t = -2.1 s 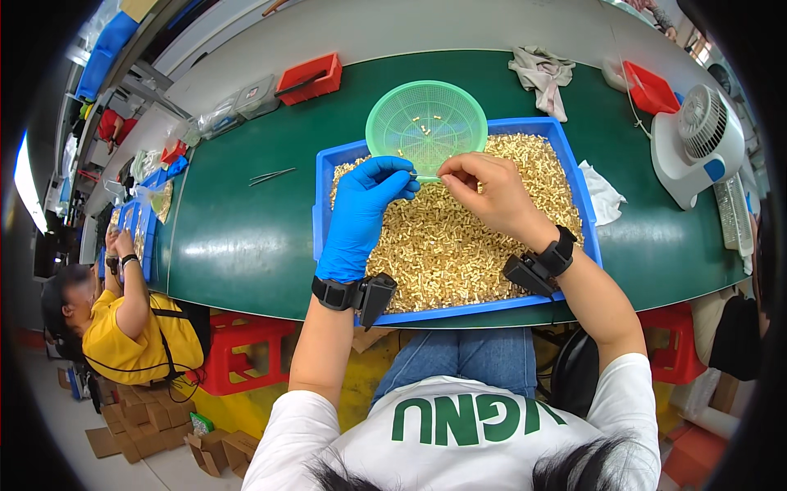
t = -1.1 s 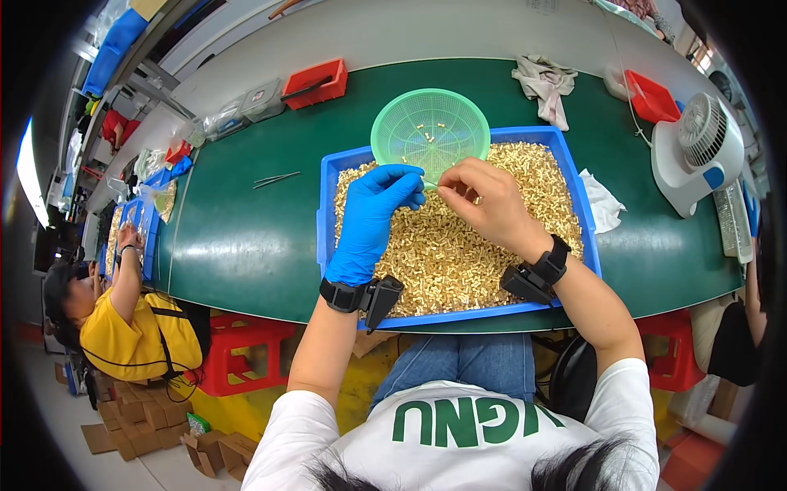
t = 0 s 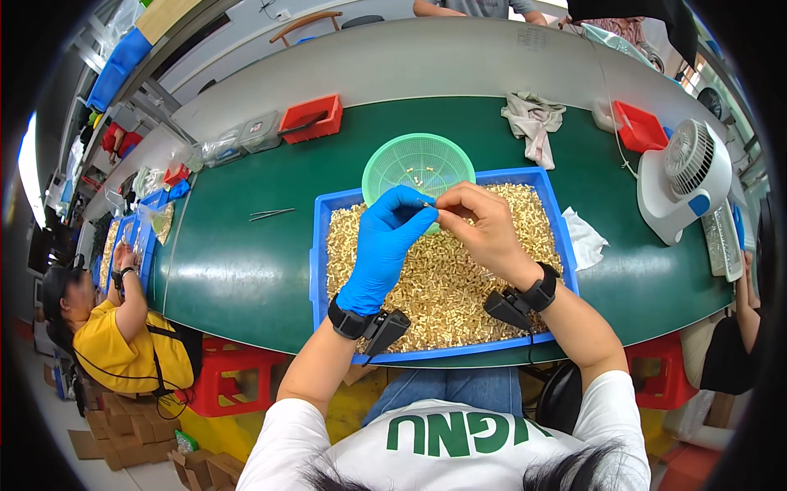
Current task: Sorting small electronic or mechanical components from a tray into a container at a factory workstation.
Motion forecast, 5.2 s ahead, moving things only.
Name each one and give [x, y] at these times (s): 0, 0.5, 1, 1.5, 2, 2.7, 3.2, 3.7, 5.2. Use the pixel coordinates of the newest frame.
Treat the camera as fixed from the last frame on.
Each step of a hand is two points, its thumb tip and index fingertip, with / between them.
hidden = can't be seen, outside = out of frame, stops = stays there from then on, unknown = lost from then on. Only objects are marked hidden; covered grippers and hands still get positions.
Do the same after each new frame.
small brass sleeve: [428, 205] [413, 197] [417, 203] [422, 206] [424, 218] [409, 197] [414, 202] [419, 204] [421, 204]
left hand: [429, 211]/[426, 205] [410, 204]/[405, 196] [418, 208]/[415, 201] [418, 211]/[416, 202] [420, 223]/[420, 214] [405, 201]/[407, 193] [403, 200]/[407, 193] [407, 204]/[415, 194] [417, 207]/[420, 194]
right hand: [440, 216]/[441, 210] [445, 218]/[440, 207] [450, 214]/[443, 206] [453, 214]/[447, 208] [455, 226]/[451, 217] [448, 223]/[444, 215] stops

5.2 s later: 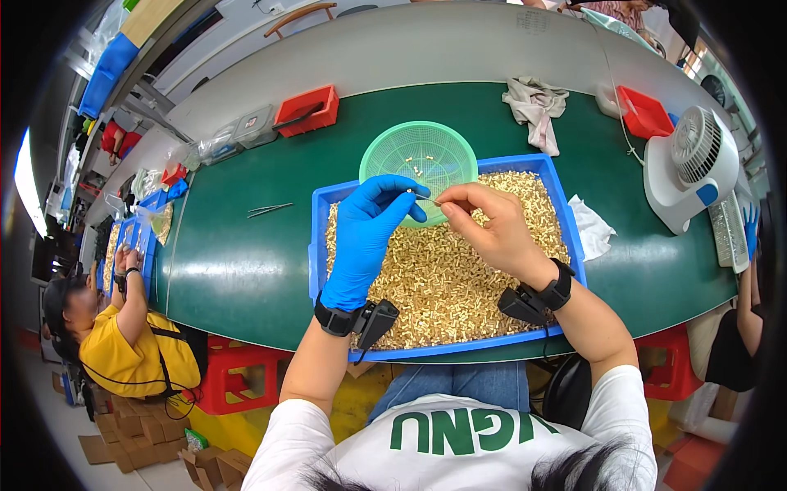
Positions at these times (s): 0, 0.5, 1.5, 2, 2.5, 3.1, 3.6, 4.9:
green plastic mesh basket: [419, 171] [419, 171] [419, 171] [426, 174] [428, 165] [429, 132] stops
small brass sleeve: [414, 194] [422, 196] [401, 185] hidden hidden hidden hidden hidden
left hand: [410, 197]/[414, 184] [417, 201]/[417, 188] [398, 187]/[391, 168] [384, 233]/[382, 217] [391, 227]/[389, 215] [406, 226]/[401, 215] [412, 224]/[407, 216] [429, 216]/[432, 207]
right hand: [447, 209]/[441, 203] [453, 206]/[451, 198] [454, 203]/[458, 197] [452, 205]/[456, 199] [450, 228]/[452, 220] [449, 155]/[451, 149] [454, 170]/[459, 167] [451, 212]/[452, 210]

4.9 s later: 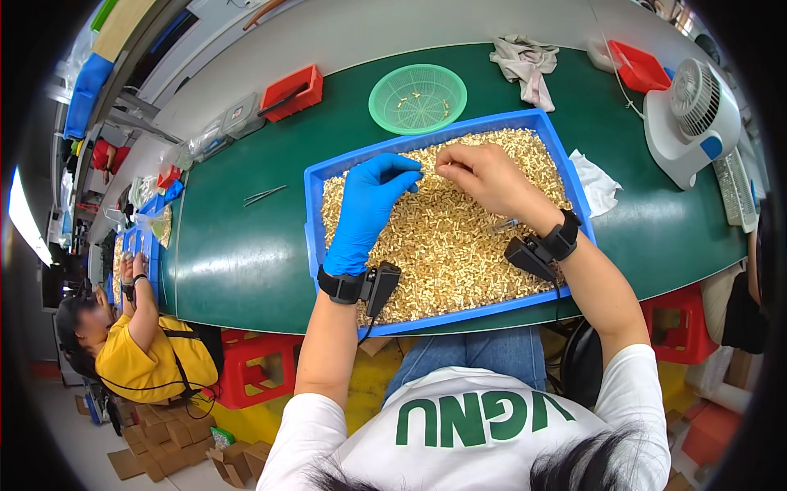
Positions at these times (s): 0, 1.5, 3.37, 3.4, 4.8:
left hand: [420, 180]/[422, 170] [400, 160]/[399, 149] [409, 173]/[409, 165] [409, 174]/[408, 166] [400, 155]/[408, 150]

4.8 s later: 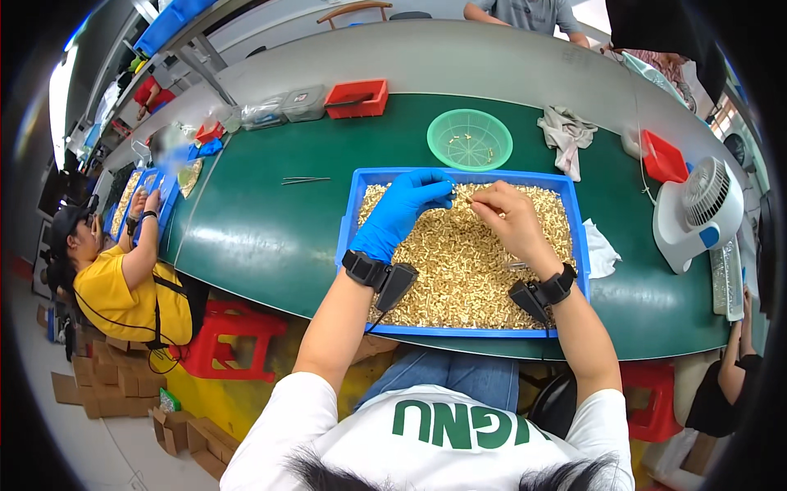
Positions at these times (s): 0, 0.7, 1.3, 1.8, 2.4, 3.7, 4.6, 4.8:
left hand: [444, 181]/[450, 180] [473, 195]/[474, 193] [442, 183]/[447, 176] [445, 186]/[448, 178] [447, 187]/[449, 170] [437, 172]/[439, 167] [432, 187]/[432, 174] [442, 196]/[448, 187]
right hand: [477, 206]/[476, 199] [495, 201]/[493, 190] [478, 206]/[476, 197] [478, 209]/[476, 200] [476, 210]/[473, 176] [500, 155]/[502, 143] [468, 172]/[467, 151] [459, 187]/[460, 163]

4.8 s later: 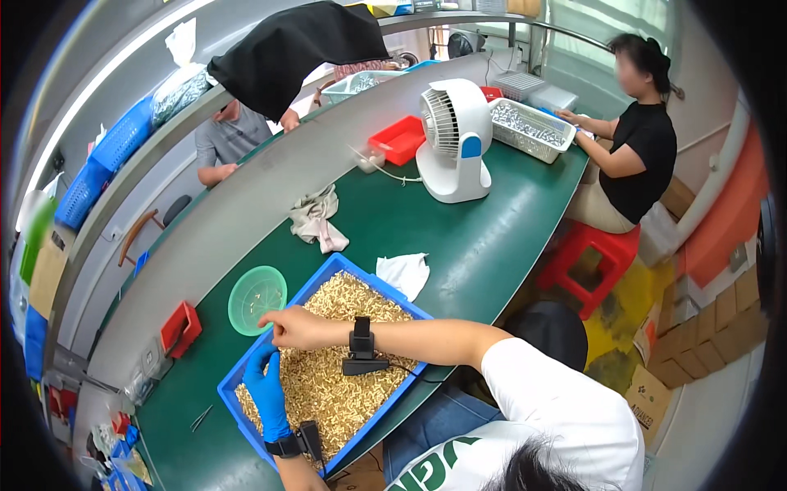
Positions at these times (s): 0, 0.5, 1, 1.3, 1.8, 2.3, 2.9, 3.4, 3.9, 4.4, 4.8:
thin metal pin: hidden hidden hidden [268, 345] [274, 350] [279, 352] [271, 341] [274, 357] [278, 350] [290, 335] [283, 339]
left hand: [273, 357]/[271, 348] [262, 350]/[260, 343] [255, 329]/[254, 323] [257, 357]/[256, 349] [261, 362]/[262, 355] [269, 362]/[268, 356] [274, 367]/[269, 362] [256, 365]/[256, 359] [259, 362]/[260, 356] [274, 352]/[276, 343] [269, 351]/[271, 344]
right hand: [275, 343]/[262, 326] [280, 292]/[274, 283] [282, 293]/[276, 289] [276, 337]/[272, 332] [282, 345]/[280, 341] [285, 346]/[285, 343] [279, 342]/[281, 343] [283, 353]/[283, 351] [286, 349]/[285, 349] [296, 337]/[297, 339] [287, 339]/[284, 340]

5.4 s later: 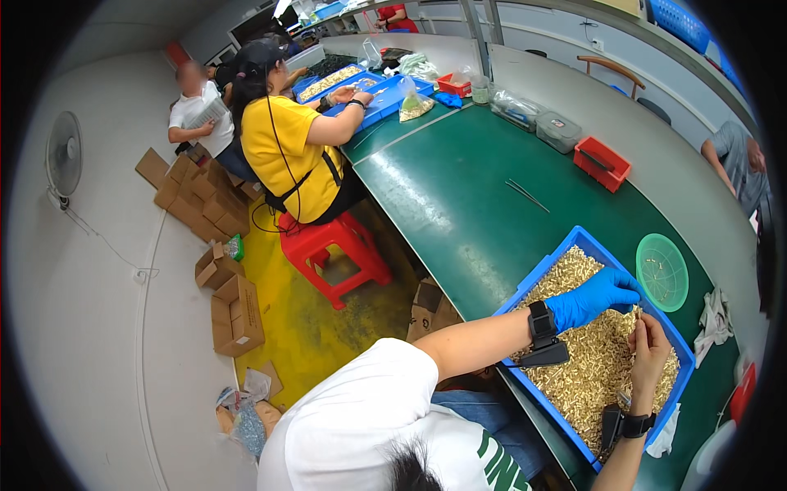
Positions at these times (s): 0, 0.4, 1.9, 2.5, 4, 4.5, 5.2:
left hand: [638, 298]/[642, 299] [636, 299]/[640, 299] [634, 290]/[630, 294] [618, 285]/[617, 287] [644, 241]/[646, 243] [622, 290]/[629, 281] [608, 296]/[610, 292]
right hand: [641, 323]/[639, 317] [642, 324]/[640, 318] [637, 314]/[634, 314] [623, 304]/[616, 309] [687, 302]/[677, 309] unknown

